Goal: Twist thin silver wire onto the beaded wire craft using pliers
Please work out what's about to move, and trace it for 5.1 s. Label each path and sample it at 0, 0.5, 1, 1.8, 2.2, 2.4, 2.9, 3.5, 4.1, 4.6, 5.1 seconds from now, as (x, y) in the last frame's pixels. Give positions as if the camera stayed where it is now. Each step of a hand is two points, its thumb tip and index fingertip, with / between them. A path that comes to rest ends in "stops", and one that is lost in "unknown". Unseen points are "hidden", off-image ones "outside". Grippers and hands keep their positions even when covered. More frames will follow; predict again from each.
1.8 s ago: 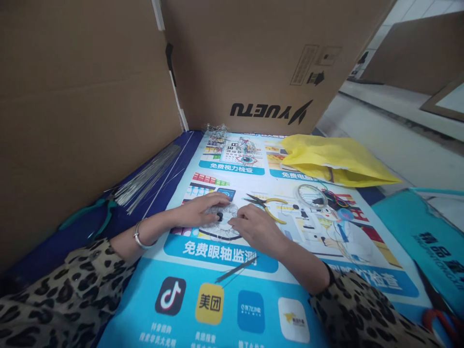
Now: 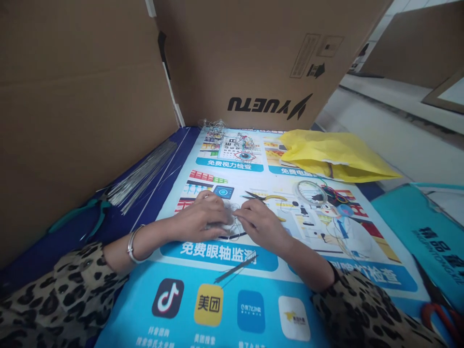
left hand: (228, 235)/(233, 227) (220, 229)/(224, 235) (224, 225)/(230, 229) (225, 221)/(224, 224) (224, 222)/(224, 226) (224, 223)/(227, 227) (220, 228)/(229, 200) (221, 229)/(228, 198) (219, 219)/(226, 196) (221, 220)/(227, 196) (219, 217)/(225, 190)
right hand: (242, 218)/(232, 214) (245, 217)/(231, 216) (246, 217)/(232, 215) (246, 221)/(232, 217) (242, 225)/(232, 221) (244, 222)/(232, 218) (237, 229)/(232, 205) (236, 227)/(232, 206) (236, 224)/(234, 205) stops

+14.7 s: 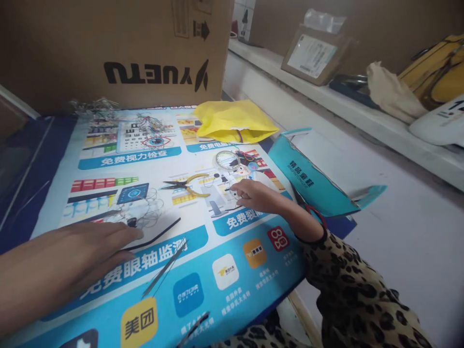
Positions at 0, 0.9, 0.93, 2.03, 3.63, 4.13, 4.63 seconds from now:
right hand: (239, 201)/(230, 191) (220, 189)/(216, 191) (221, 190)/(217, 192) (243, 188)/(236, 192) (195, 260)/(188, 244) (177, 257)/(174, 262) (178, 255)/(175, 259)

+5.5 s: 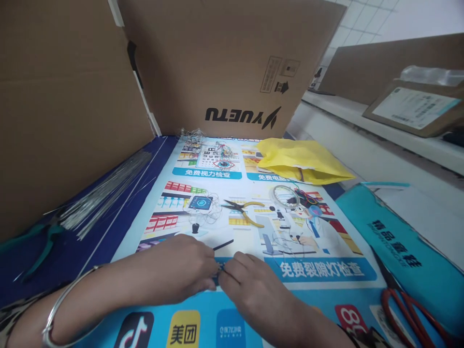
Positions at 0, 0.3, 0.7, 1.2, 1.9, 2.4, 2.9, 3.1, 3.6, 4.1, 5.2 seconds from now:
beaded silver wire craft: (202, 214) (202, 214) (210, 211) (207, 217) (212, 211) (211, 211) (214, 212) (211, 211) (212, 207) (209, 207) (208, 213)
short thin silver wire: (220, 269) (223, 245) (218, 189) (214, 194) (218, 195) (217, 195) (220, 194) (218, 195) (217, 193) (213, 190) (215, 202)
left hand: (209, 280)/(201, 284) (210, 245)/(208, 255) (207, 193)/(209, 199) (207, 200)/(209, 203) (217, 194)/(216, 196) (219, 194)/(216, 188) (222, 195)/(218, 193) (223, 196)/(218, 191) (217, 188)/(213, 191) (215, 182)/(210, 187) (216, 191)/(211, 196)
right hand: (226, 286)/(225, 289) (229, 253)/(228, 257) (222, 195)/(219, 198) (220, 200)/(217, 202) (219, 191)/(220, 191) (220, 193)/(220, 194) (221, 193)/(221, 195) (221, 192)/(221, 194) (227, 191)/(220, 189) (248, 213)/(245, 208) (237, 214)/(233, 200)

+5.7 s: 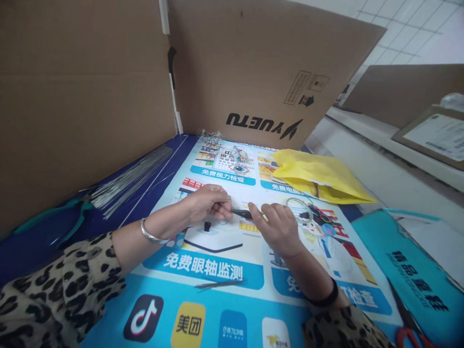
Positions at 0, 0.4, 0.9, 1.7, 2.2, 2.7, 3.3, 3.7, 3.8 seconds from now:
yellow-handled pliers: (252, 215) (251, 215) (251, 213) (248, 218) (248, 218) (245, 225) (246, 218) (235, 225) (234, 224)
left hand: (234, 199)/(229, 201) (234, 195)/(229, 195) (230, 195)/(226, 195) (233, 202)/(229, 204) (235, 199)/(231, 200) (229, 210)/(229, 212) (219, 200)/(212, 205) (204, 209)/(199, 214) (203, 209)/(199, 213)
right hand: (257, 216)/(249, 207) (247, 221)/(248, 208) (248, 218)/(249, 206) (253, 217)/(245, 209) (245, 223)/(245, 210) (238, 228)/(239, 220) (241, 221)/(240, 214) (231, 228)/(233, 223) (231, 228)/(233, 223)

